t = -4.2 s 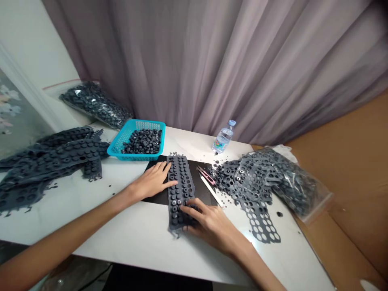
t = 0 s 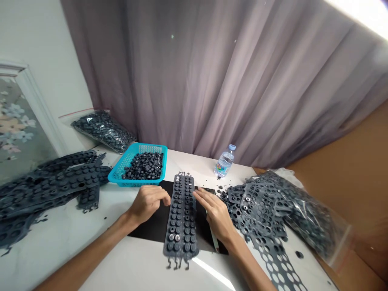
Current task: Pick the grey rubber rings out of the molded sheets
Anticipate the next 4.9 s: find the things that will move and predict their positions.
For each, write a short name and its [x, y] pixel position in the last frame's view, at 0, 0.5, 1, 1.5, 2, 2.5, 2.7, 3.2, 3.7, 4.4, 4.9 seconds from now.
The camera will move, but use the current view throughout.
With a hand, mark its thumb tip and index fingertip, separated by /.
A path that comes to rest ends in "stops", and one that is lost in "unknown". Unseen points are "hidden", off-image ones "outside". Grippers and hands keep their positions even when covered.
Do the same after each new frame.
grey molded rubber sheet: [182, 218] [182, 218] [182, 218] [183, 218] [183, 217] [182, 212] stops
slim white picking tool: [214, 237] [214, 237] [214, 237] [214, 237] [214, 237] [214, 237] [214, 237] [214, 237] [211, 227] [208, 216] [212, 232]
left hand: [157, 195]/[167, 203] [161, 201]/[163, 211] [172, 200]/[179, 205] [184, 225]/[189, 196] [185, 229]/[189, 198] [184, 222]/[188, 195] [182, 213]/[185, 191] [174, 198]/[173, 186] [189, 225]/[188, 202] [191, 231]/[192, 210] [189, 229]/[191, 210]
right hand: [210, 206]/[192, 193] [208, 210]/[194, 208] [207, 211]/[195, 210] [213, 203]/[204, 201] [214, 206]/[205, 202] [208, 210]/[202, 207] [207, 211]/[200, 205] [207, 210]/[205, 209] [207, 204]/[204, 202] [213, 206]/[210, 202] [204, 212]/[201, 213]

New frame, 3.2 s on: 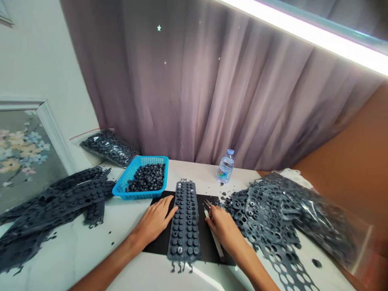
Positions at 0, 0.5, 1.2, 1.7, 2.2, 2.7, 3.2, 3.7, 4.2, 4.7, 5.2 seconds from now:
slim white picking tool: [214, 234] [211, 228] [207, 220] [212, 235] [207, 238] [205, 240] [204, 247] [207, 257] [226, 231] [209, 256] [206, 260]
left hand: [177, 208]/[175, 196] [192, 235]/[190, 211] [194, 242]/[195, 219] [193, 240]/[193, 220] [187, 231]/[187, 227] [187, 231]/[188, 227] [187, 231]/[188, 227] [187, 233]/[187, 227] [187, 233]/[187, 227] [186, 238]/[185, 235] [187, 240]/[186, 235]
right hand: [212, 218]/[209, 218] [211, 212]/[208, 211] [215, 214]/[213, 210] [206, 220]/[203, 222] [195, 231]/[197, 226] [194, 234]/[195, 234] [194, 235]/[193, 233] [193, 233]/[190, 228] [223, 212]/[222, 207] [196, 242]/[195, 242] [194, 243]/[190, 236]

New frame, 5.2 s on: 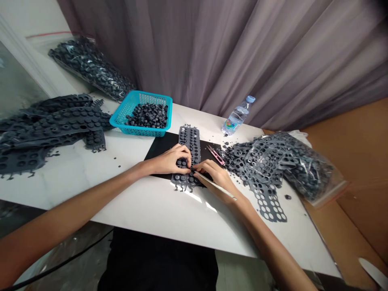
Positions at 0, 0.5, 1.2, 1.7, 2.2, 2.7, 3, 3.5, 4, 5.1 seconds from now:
slim white picking tool: [215, 185] [219, 178] [222, 187] [218, 186] [218, 185] [214, 193] [227, 181] [224, 189] [221, 190] [211, 196]
right hand: [197, 174]/[193, 169] [211, 160]/[209, 155] [200, 180]/[198, 181] [197, 179]/[194, 174] [198, 178]/[196, 176] [195, 175]/[193, 170] [213, 164]/[211, 159] [201, 178]/[199, 178] [198, 180]/[197, 179] [198, 172]/[196, 166]

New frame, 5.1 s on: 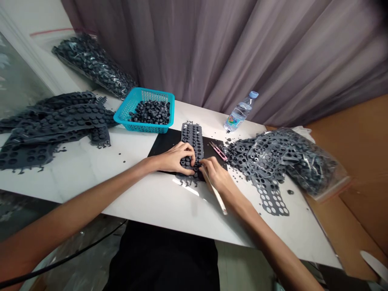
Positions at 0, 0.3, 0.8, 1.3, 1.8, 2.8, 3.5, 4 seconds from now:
slim white picking tool: [214, 191] [239, 169] [226, 184] [223, 188] [221, 193] [222, 189] [214, 196] [227, 185]
right hand: [201, 167]/[199, 161] [233, 157]/[232, 153] [203, 175]/[202, 174] [199, 179]/[197, 176] [198, 177]/[193, 173] [198, 179]/[197, 176] [197, 172]/[194, 169] [204, 177]/[202, 175]

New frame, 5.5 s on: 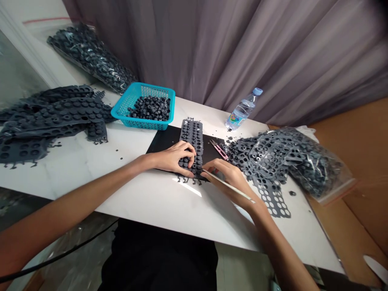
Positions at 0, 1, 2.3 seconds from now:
slim white picking tool: [229, 186] [222, 197] [233, 182]
left hand: [193, 178]/[188, 168] [193, 178]/[189, 167] [193, 178]/[196, 164]
right hand: [205, 173]/[203, 170] [198, 178]/[195, 173] [211, 168]/[211, 167]

